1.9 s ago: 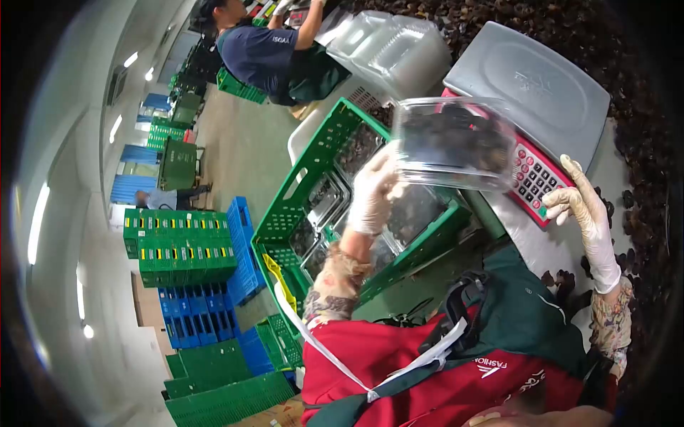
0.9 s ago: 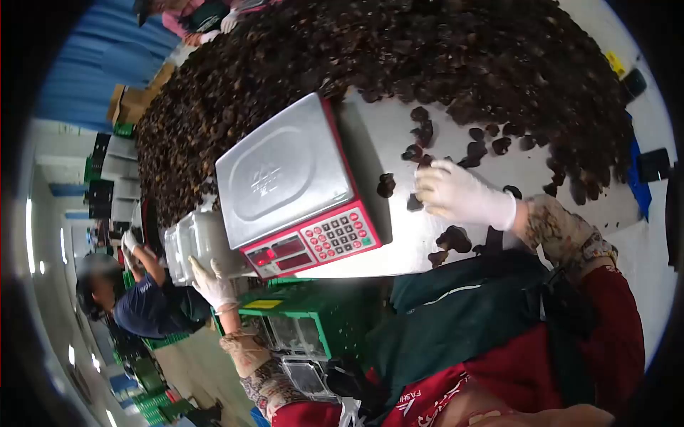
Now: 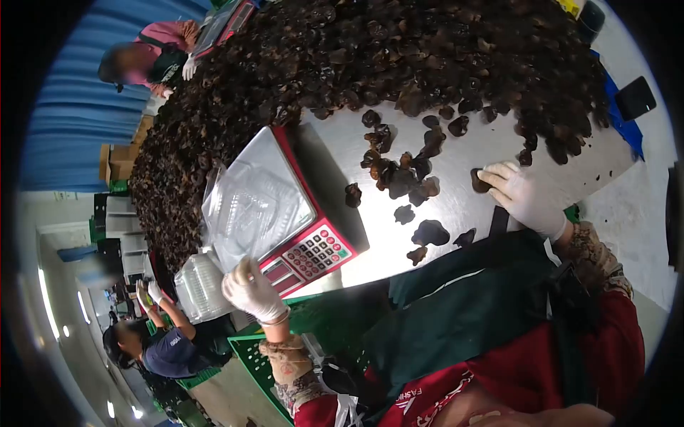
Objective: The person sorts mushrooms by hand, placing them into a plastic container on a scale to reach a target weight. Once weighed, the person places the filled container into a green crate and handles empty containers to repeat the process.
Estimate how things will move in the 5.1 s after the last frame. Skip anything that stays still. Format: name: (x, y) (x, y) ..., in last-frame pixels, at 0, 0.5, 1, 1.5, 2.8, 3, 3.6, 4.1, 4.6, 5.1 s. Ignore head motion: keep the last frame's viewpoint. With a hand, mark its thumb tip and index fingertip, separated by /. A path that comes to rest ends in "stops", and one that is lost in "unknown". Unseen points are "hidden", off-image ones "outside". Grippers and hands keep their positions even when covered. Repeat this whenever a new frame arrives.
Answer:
handful of dark wood ear mushrooms: (401, 176) (401, 176) (401, 176) (401, 176) (390, 206) (390, 208) (396, 196) stops
left hand: (251, 262)/(244, 259) (412, 246)/(390, 227) (404, 217)/(390, 203) (486, 240)/(463, 179) (422, 221)/(358, 195) (413, 216)/(347, 197) unknown
right hand: (495, 192)/(485, 175) (447, 190)/(436, 180) (473, 187)/(462, 180) (501, 109)/(484, 107) (396, 199)/(383, 183) (372, 181)/(364, 166) (428, 205)/(418, 184) (410, 190)/(412, 169) (425, 220)/(418, 190) (421, 211)/(409, 190)

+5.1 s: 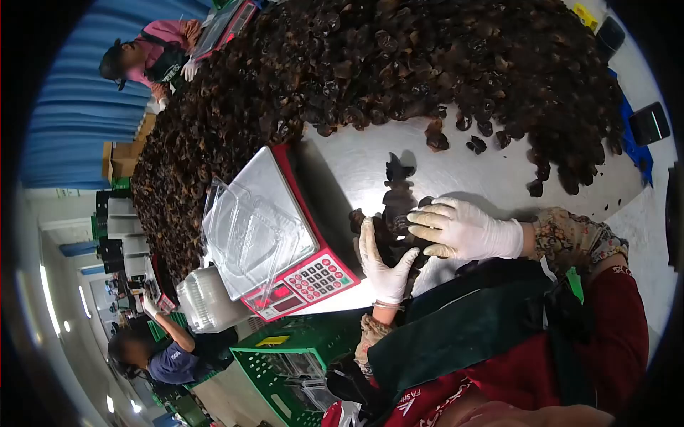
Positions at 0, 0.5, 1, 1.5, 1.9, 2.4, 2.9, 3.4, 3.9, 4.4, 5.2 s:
handful of dark wood ear mushrooms: (398, 226) (410, 225) (417, 224) (410, 221) (403, 233) (412, 244) (364, 197) (232, 251) (238, 254) (241, 255) (245, 237)
left hand: (418, 250)/(367, 221) (415, 249)/(369, 221) (416, 248)/(370, 220) (417, 248)/(367, 220) (429, 261)/(370, 222) (422, 283)/(370, 236) (370, 205)/(334, 173) (255, 260)/(207, 239) (253, 265)/(222, 247) (351, 288)/(345, 273) (267, 254)/(235, 235)
right hand: (426, 245)/(414, 222) (430, 168)/(417, 162) (429, 183)/(406, 175) (393, 188)/(375, 168) (412, 273)/(396, 251) (463, 248)/(423, 207) (369, 209)/(337, 180) (243, 255)/(225, 250) (241, 233)/(218, 228) (372, 219)/(338, 214) (324, 189)/(310, 187)

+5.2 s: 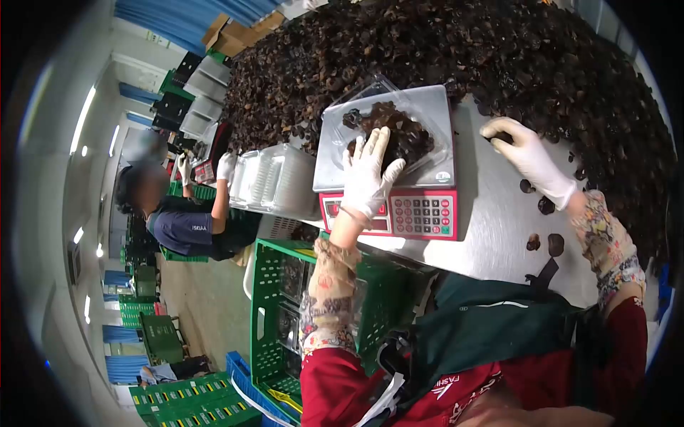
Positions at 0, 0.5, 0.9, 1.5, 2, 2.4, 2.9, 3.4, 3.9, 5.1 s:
clear plastic clamshell container: (387, 137) (387, 137) (387, 137) (382, 137) (391, 159) (330, 234) (294, 361) (322, 334) (333, 323) (333, 323)
handful of dark wood ear mushrooms: (393, 137) (388, 142) (388, 142) (382, 134) (386, 150) (344, 219) (307, 357) (319, 339) hidden hidden
left hand: (401, 164)/(382, 130) (292, 139)/(289, 131) (301, 123)/(317, 124) (354, 174)/(337, 150) (363, 192)/(363, 178) (325, 273)/(316, 251) (297, 390)/(296, 380) (323, 349)/(334, 348) (307, 321)/(296, 323) (303, 174)/(293, 173)
right hand: (497, 143)/(487, 135) (439, 110)/(430, 97) (473, 126)/(464, 139) (419, 128)/(434, 140) (439, 142)/(428, 138) (419, 205)/(409, 193) (461, 178)/(453, 180) (506, 165)/(491, 166) (542, 246)/(539, 222) (605, 210)/(602, 196)

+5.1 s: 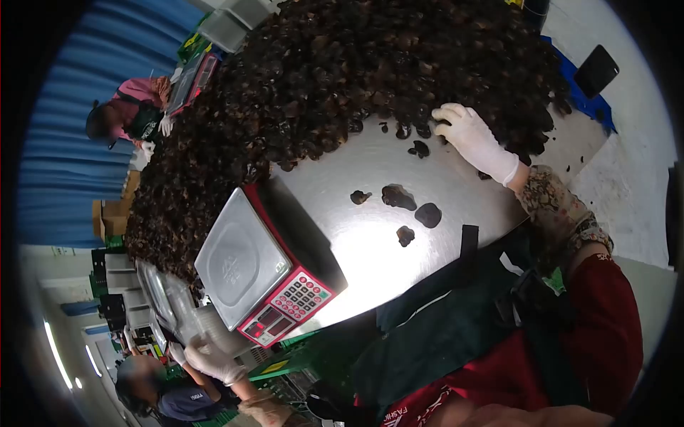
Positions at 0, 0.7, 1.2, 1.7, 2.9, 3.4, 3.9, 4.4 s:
clear plastic clamshell container: (173, 302) (241, 259) stops
handful of dark wood ear mushrooms: (409, 209) (413, 215) (398, 209) (390, 224) (378, 225) (378, 226) (384, 224) (383, 224)
left hand: (206, 334)/(200, 338) (441, 247)/(402, 203) (425, 223)/(387, 205) (399, 223)/(385, 215) (364, 228)/(342, 214) (354, 242)/(329, 217) (363, 229)/(341, 214) (366, 229)/(341, 216)
right hand: (449, 137)/(434, 129) (435, 137)/(423, 130) (407, 168)/(392, 157) (423, 183)/(414, 172) (418, 155)/(409, 144) (413, 168)/(406, 165) (508, 127)/(510, 101) (472, 152)/(471, 133)

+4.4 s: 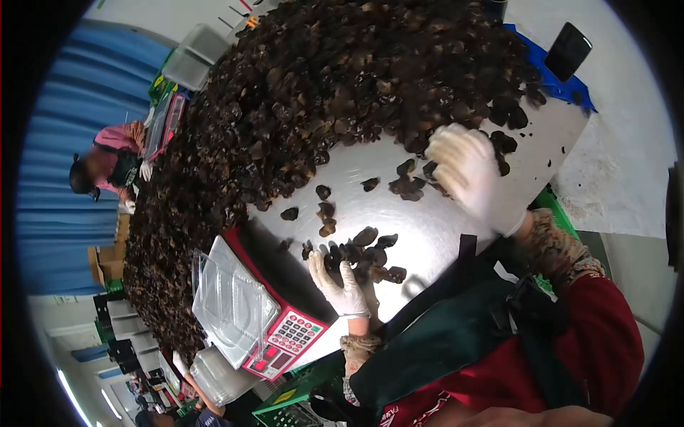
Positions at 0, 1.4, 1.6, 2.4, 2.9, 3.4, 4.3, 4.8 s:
handful of dark wood ear mushrooms: (361, 256) (361, 242) (358, 242) (365, 253) (361, 255) (369, 251) (364, 256) (377, 254)
left hand: (345, 263)/(319, 253) (301, 259)/(289, 254) (313, 256)/(302, 245) (351, 272)/(336, 260) stops
right hand: (441, 172)/(437, 152) (399, 214)/(390, 194) (393, 291)/(379, 283) (375, 238)/(370, 224) (379, 248)/(377, 241) (367, 217)/(355, 217) (369, 238)/(366, 232) (393, 218)/(385, 214)

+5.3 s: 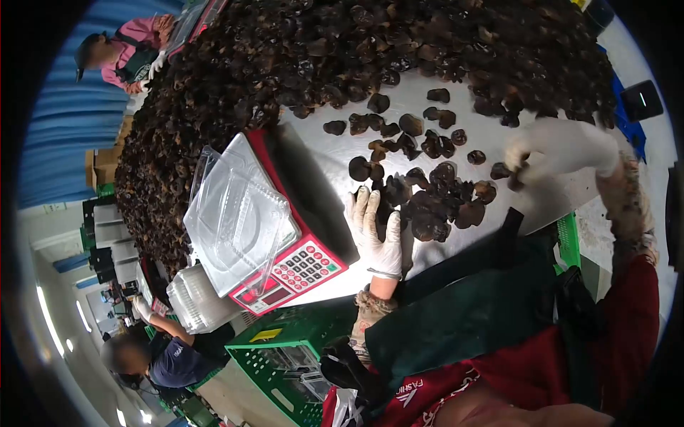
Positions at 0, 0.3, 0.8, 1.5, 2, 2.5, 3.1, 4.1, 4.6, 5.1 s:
handful of dark wood ear mushrooms: (433, 203) (437, 202) (394, 189) (386, 191) (379, 187) (383, 204) (397, 207) (248, 237) stops
left hand: (396, 214)/(378, 194) (421, 234)/(383, 196) (416, 214)/(344, 186) (414, 218)/(340, 191) (413, 219)/(334, 191) (419, 230)/(338, 197) (415, 226)/(361, 186) (260, 244)/(198, 230) (229, 277)/(199, 262) (401, 234)/(386, 214)
right hand: (529, 184)/(520, 174) (527, 197)/(509, 153) (424, 167)/(415, 119) (383, 148)/(374, 136) (333, 144)/(325, 138) (383, 227)/(365, 208) (386, 213)/(373, 179) (216, 243)/(210, 228) (369, 208)/(349, 187) (423, 210)/(412, 197)

